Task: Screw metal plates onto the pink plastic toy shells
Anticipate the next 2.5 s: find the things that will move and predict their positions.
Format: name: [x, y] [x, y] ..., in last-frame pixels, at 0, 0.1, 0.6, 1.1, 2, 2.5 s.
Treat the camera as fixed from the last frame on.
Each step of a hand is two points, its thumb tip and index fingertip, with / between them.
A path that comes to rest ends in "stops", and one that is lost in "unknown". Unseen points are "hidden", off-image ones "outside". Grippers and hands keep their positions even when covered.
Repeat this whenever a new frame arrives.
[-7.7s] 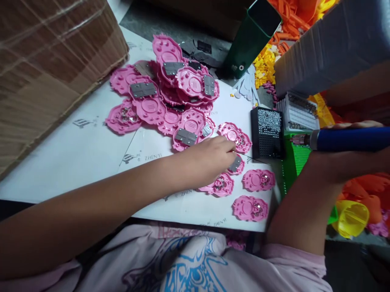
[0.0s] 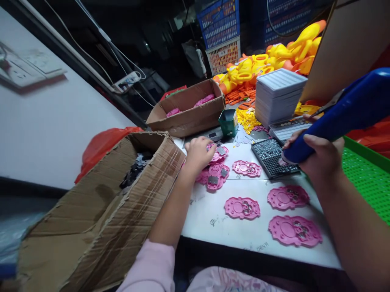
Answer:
blue electric screwdriver: [338, 115] [340, 114] [352, 111] [347, 111] [309, 141] [303, 143]
gray metal plate: hidden hidden [219, 132] [225, 138] [245, 187] [248, 203]
left hand: [215, 145]/[214, 144] [216, 139]/[215, 141] [217, 140]/[216, 140] [221, 134]/[222, 135] [244, 193]/[255, 182] [253, 213]/[249, 201]
right hand: [303, 138]/[308, 120] [302, 136]/[308, 120] [307, 135]/[309, 122] [307, 137]/[311, 118] [306, 142]/[301, 121] [304, 141]/[303, 124]

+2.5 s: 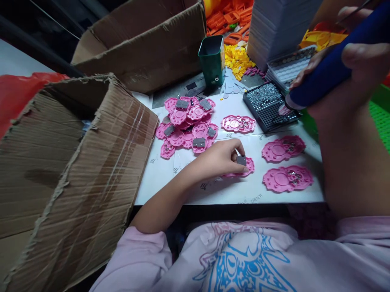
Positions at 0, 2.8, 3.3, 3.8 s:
pink toy shell: [237, 168] [251, 158] stops
gray metal plate: [241, 161] [252, 155] stops
left hand: [247, 171]/[243, 160] [252, 161]/[253, 150] stops

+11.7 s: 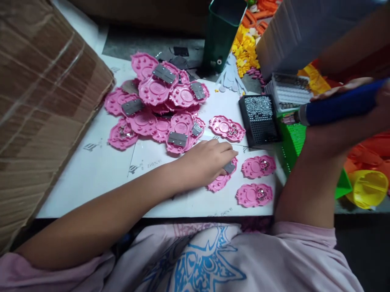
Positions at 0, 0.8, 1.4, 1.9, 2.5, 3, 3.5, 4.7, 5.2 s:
blue electric screwdriver: hidden [336, 98] [304, 122] [270, 147] [267, 146] [274, 151] [274, 154] hidden hidden
pink toy shell: [222, 174] [222, 173] [227, 168] [228, 169] [228, 170] [227, 171] [229, 170] [228, 170] [231, 165]
gray metal plate: [229, 167] [229, 167] [231, 159] hidden hidden hidden hidden hidden [235, 162]
left hand: [224, 168]/[234, 158] [226, 170]/[235, 157] [226, 162]/[228, 150] [222, 159]/[224, 152] [222, 157]/[225, 151] [227, 158]/[227, 158] [229, 162]/[229, 164] [223, 157]/[226, 150] [231, 168]/[239, 148]

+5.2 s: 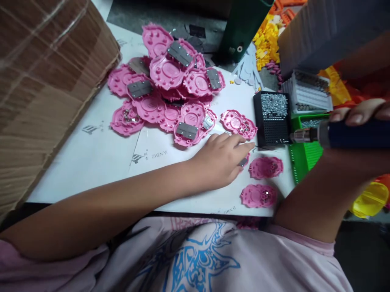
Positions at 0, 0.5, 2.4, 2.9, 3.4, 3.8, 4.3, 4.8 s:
blue electric screwdriver: hidden [362, 105] hidden hidden [375, 120] outside outside outside
pink toy shell: [239, 163] [239, 163] [240, 160] [239, 159] [225, 121] [162, 45] [177, 54] hidden
gray metal plate: [244, 161] [244, 162] [245, 159] [244, 160] [237, 123] [176, 40] hidden hidden
left hand: [239, 167]/[250, 146] [237, 173]/[245, 150] [236, 162]/[237, 153] [238, 166]/[238, 153] [234, 134]/[235, 109] [181, 57]/[172, 28] [215, 46]/[208, 45] [211, 58]/[211, 57]

